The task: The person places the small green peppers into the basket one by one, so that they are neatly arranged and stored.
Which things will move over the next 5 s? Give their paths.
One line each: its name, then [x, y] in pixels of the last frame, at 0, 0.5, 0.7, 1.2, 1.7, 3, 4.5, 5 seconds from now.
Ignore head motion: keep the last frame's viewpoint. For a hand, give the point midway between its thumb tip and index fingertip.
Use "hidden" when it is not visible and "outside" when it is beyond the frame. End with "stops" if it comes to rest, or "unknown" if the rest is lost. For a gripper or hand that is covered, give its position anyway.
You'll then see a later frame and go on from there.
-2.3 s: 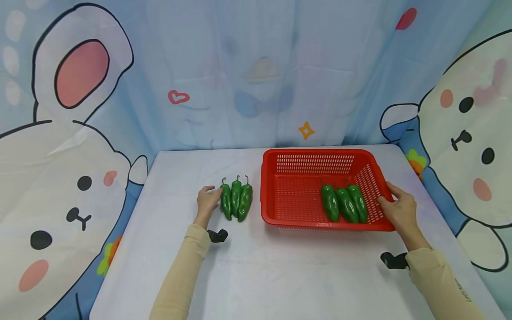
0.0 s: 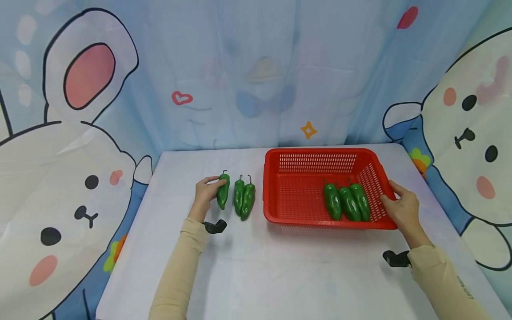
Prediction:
small green pepper: [223, 190] [229, 178] [231, 177] [260, 173] [287, 174] [323, 199] [319, 202] [317, 202]
left hand: [238, 178] [243, 166] [247, 165] [275, 160] [302, 161] [334, 185] [332, 181] [343, 165]

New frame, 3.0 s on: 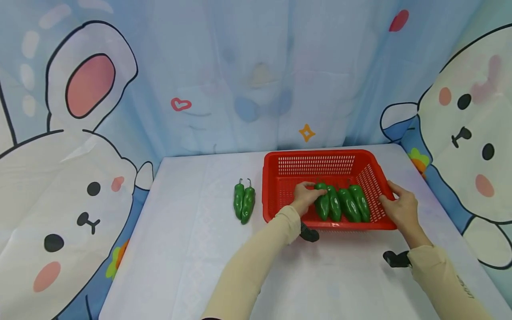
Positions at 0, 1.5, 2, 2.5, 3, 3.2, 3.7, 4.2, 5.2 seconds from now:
left hand: [333, 186] [331, 182] [341, 167] [326, 166] [280, 161] [267, 165] [246, 182] [249, 190] [254, 193]

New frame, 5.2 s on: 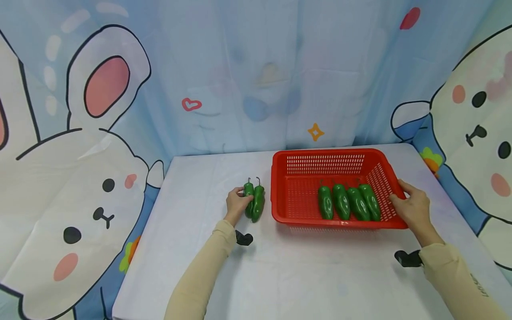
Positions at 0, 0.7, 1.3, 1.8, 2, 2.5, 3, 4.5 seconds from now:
small green pepper: [249, 199] [242, 184] [249, 159] [267, 159] [275, 162] [301, 170] [317, 180] [315, 200]
left hand: [263, 191] [257, 179] [262, 153] [279, 153] [287, 155] [312, 163] [327, 171] [328, 192]

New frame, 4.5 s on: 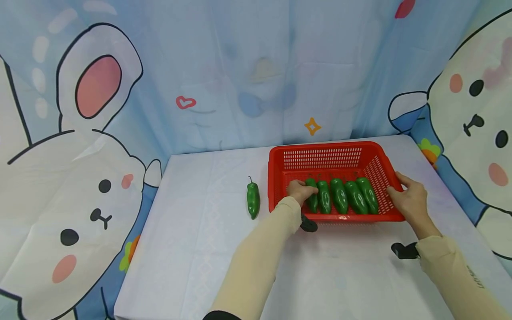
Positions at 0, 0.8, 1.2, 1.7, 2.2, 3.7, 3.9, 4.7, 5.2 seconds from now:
small green pepper: [253, 200] [253, 200] [253, 200] [253, 200] [253, 200] [253, 200] [253, 200] [252, 180] [256, 172]
left hand: [325, 186] [327, 178] [340, 155] [340, 148] [299, 154] [269, 188] [267, 189] [264, 170] [269, 161]

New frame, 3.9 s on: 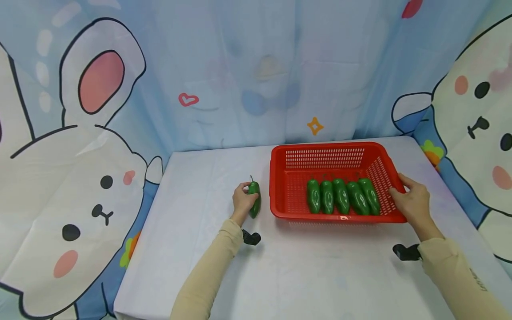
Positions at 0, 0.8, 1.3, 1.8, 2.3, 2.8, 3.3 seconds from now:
small green pepper: [254, 199] [254, 178] [259, 171] [272, 168] [288, 167] [304, 175] [309, 192]
left hand: [269, 188] [266, 169] [271, 160] [283, 157] [297, 157] [312, 164] [318, 180]

